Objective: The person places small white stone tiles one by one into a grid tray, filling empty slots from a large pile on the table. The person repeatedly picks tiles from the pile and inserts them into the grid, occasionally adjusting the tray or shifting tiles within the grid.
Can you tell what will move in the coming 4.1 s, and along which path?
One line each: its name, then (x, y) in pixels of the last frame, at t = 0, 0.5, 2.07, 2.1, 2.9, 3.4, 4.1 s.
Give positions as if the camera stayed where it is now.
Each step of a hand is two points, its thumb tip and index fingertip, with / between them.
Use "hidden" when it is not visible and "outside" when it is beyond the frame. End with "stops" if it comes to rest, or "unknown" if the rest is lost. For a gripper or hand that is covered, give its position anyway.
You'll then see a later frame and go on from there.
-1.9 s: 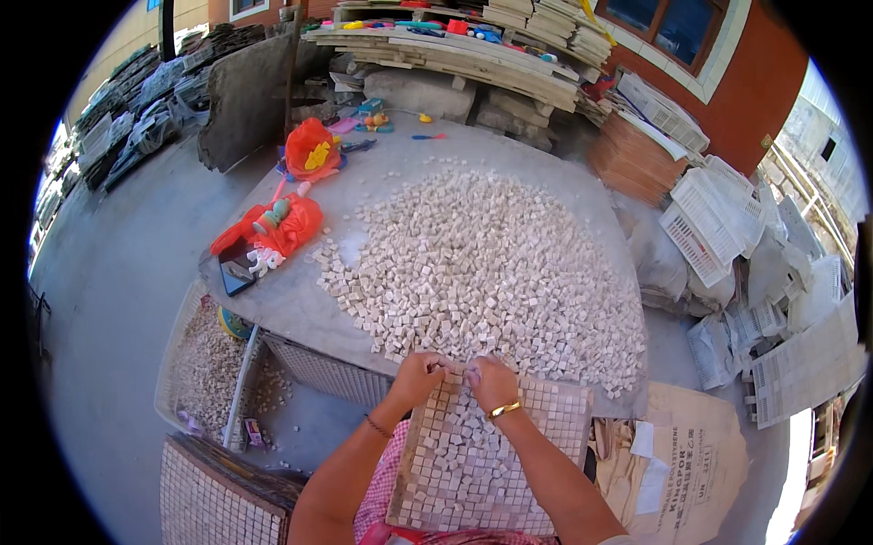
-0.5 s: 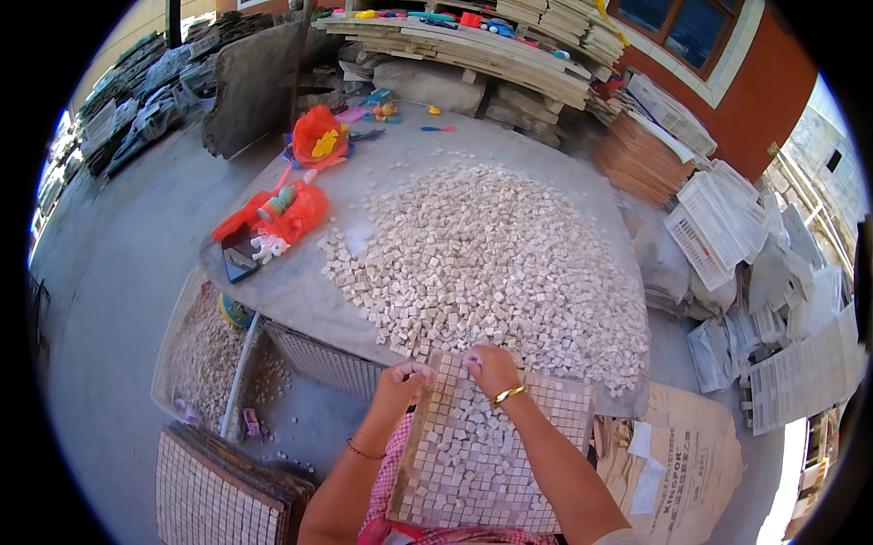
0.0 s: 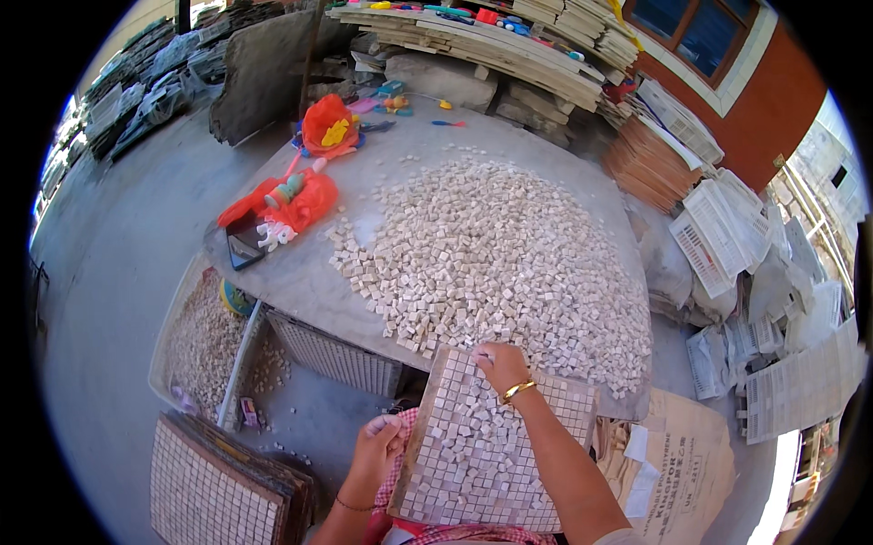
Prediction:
left hand: (396, 422)/(400, 426) (382, 428)/(386, 432) (391, 431)/(397, 437) (392, 431)/(398, 437) (434, 452)/(447, 461) (440, 462)/(453, 463) (434, 463)/(447, 466)
right hand: (476, 358)/(479, 357) (477, 367)/(480, 363) (470, 374)/(475, 365) (470, 374)/(475, 365) (476, 392)/(478, 385) (481, 362)/(484, 359) (501, 356)/(497, 352)

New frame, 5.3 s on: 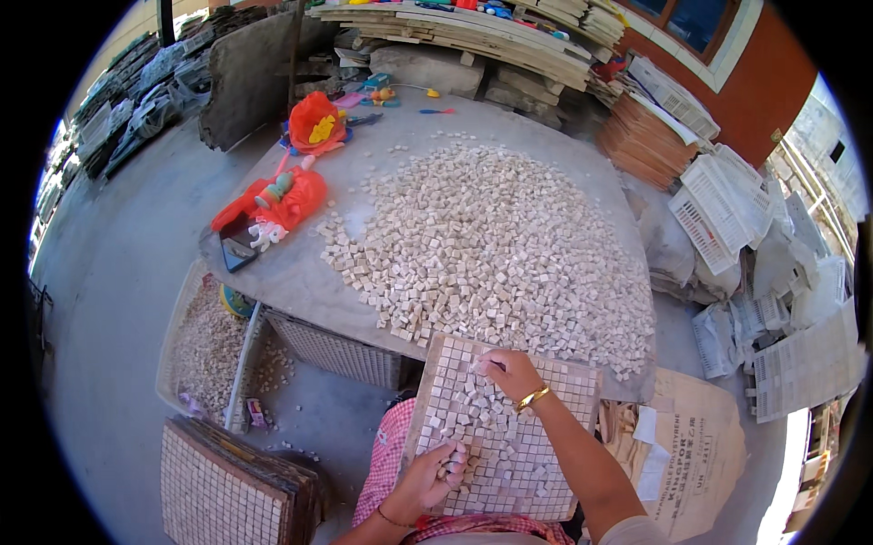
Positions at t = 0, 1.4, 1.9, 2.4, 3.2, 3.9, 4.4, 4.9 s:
handful of small white stone tiles: (450, 465) (447, 443) (434, 457) (422, 471) (452, 469) (444, 471) (450, 470) (452, 478)
left hand: (452, 444)/(461, 450) (444, 422)/(459, 421) (430, 438)/(440, 442) (421, 456)/(429, 452) (446, 450)/(461, 448) (440, 451)/(456, 451) (444, 450)/(460, 456) (445, 454)/(458, 466)
right hand: (482, 368)/(481, 364) (476, 377)/(480, 367) (479, 399)/(473, 388) (471, 406)/(472, 394) (461, 440)/(463, 424) (468, 404)/(474, 395) (471, 440)/(465, 429) (472, 410)/(472, 402)

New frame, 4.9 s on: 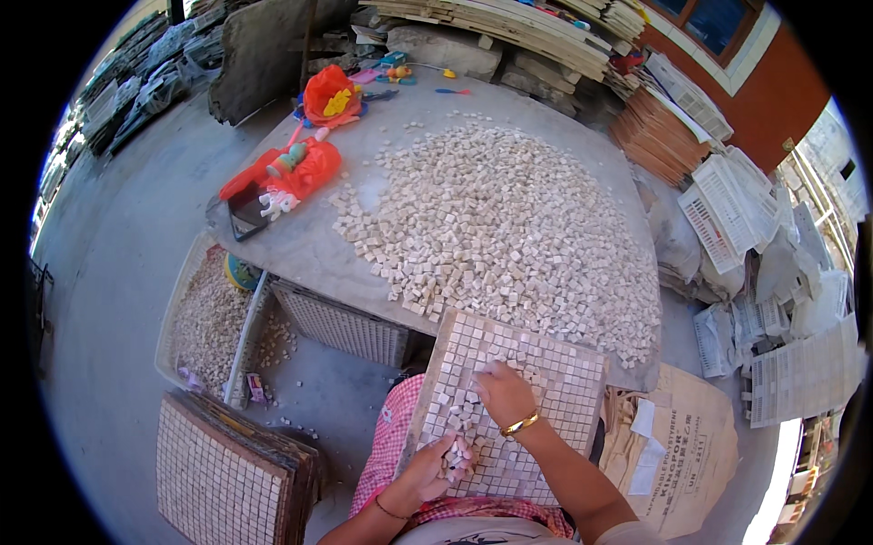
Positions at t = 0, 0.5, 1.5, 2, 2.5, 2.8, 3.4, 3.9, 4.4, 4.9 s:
handful of small white stone tiles: (457, 458) (457, 460) (443, 441) hidden hidden hidden hidden hidden hidden hidden
left hand: (450, 433)/(463, 446) (456, 439)/(468, 444) (435, 422)/(454, 421) (179, 332)/(202, 336) (437, 373)/(427, 347) (464, 414)/(469, 386) (464, 363)/(464, 360) (457, 376)/(461, 369) (451, 381)/(454, 372) (449, 379)/(454, 372)
right hand: (479, 389)/(479, 381) (484, 379)/(479, 373) (468, 424)/(465, 412) (515, 430)/(513, 423) (535, 433)/(533, 428) (521, 420)/(522, 408) (505, 361)/(508, 350) (495, 354)/(500, 351) (530, 363)/(523, 366) (490, 381)/(499, 376)

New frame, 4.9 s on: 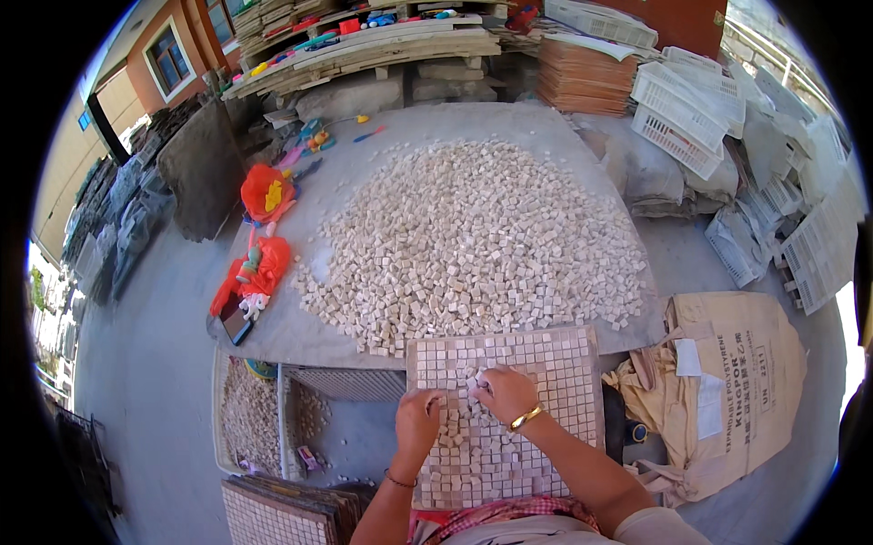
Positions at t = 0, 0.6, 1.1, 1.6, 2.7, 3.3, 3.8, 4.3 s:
left hand: (436, 403)/(439, 395) (441, 408)/(442, 398) (439, 407)/(441, 404) (433, 437)/(438, 430) (475, 426)/(476, 414) (463, 437)/(462, 426) (434, 439)/(446, 435) (436, 435)/(435, 426)
right hand: (476, 392)/(485, 384) (526, 408)/(523, 415) (504, 426)/(507, 416) (480, 424)/(479, 406) (514, 403)/(508, 410) (475, 398)/(479, 395) (450, 394)/(458, 388) (460, 386)/(460, 378)

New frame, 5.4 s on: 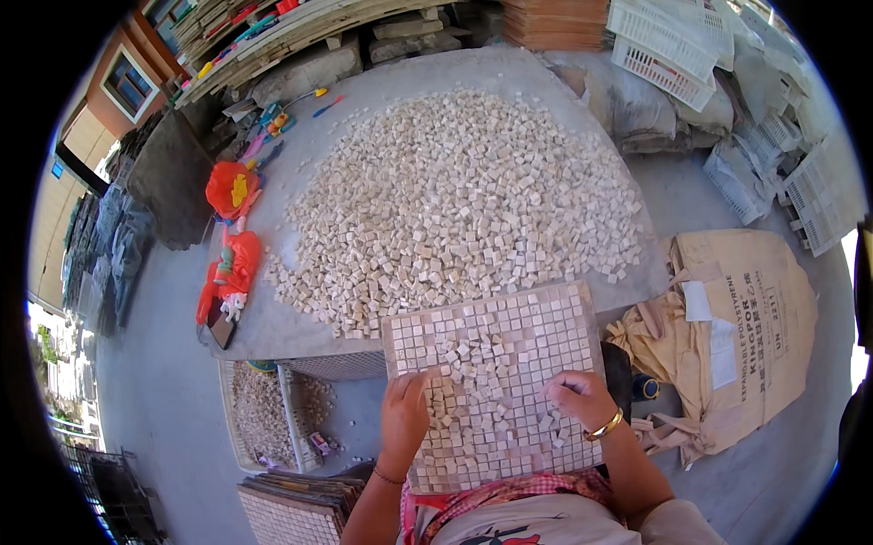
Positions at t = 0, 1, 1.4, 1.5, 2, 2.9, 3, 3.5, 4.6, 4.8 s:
left hand: (429, 392)/(428, 375) (440, 394)/(445, 374) (438, 398)/(450, 373) (438, 398)/(450, 373) (436, 406)/(443, 395) (439, 388)/(450, 367) (439, 389)/(450, 367) (400, 393)/(405, 391) (448, 450)/(448, 444) (455, 447)/(455, 440)
right hand: (551, 391)/(544, 392) (529, 407)/(528, 408) (532, 408)/(529, 408) (534, 408)/(530, 408) (537, 407)/(534, 407) (547, 403)/(544, 403) (548, 404)/(544, 403) (484, 411)/(486, 405) (503, 430)/(496, 426) (508, 432)/(494, 421)

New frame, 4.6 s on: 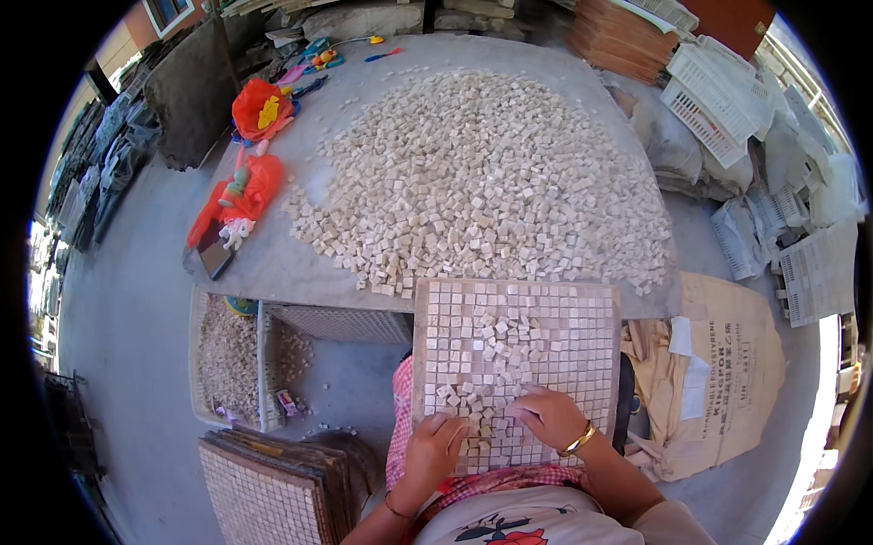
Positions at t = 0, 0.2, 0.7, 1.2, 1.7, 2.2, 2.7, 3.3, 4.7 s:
left hand: (461, 430)/(462, 423) (468, 427)/(470, 420) (468, 384)/(470, 377) (490, 380)/(493, 364) (457, 379)/(454, 362) (481, 392)/(480, 382) (483, 388)/(482, 373) (451, 411)/(453, 397) (480, 418)/(490, 415)
right hand: (520, 415)/(512, 411) (523, 419)/(510, 406) (524, 397)/(519, 384) (539, 384)/(532, 378) (496, 395)/(508, 386) (567, 390)/(549, 395) (510, 394)/(508, 388) (496, 377)/(497, 374) (537, 425)/(531, 416)

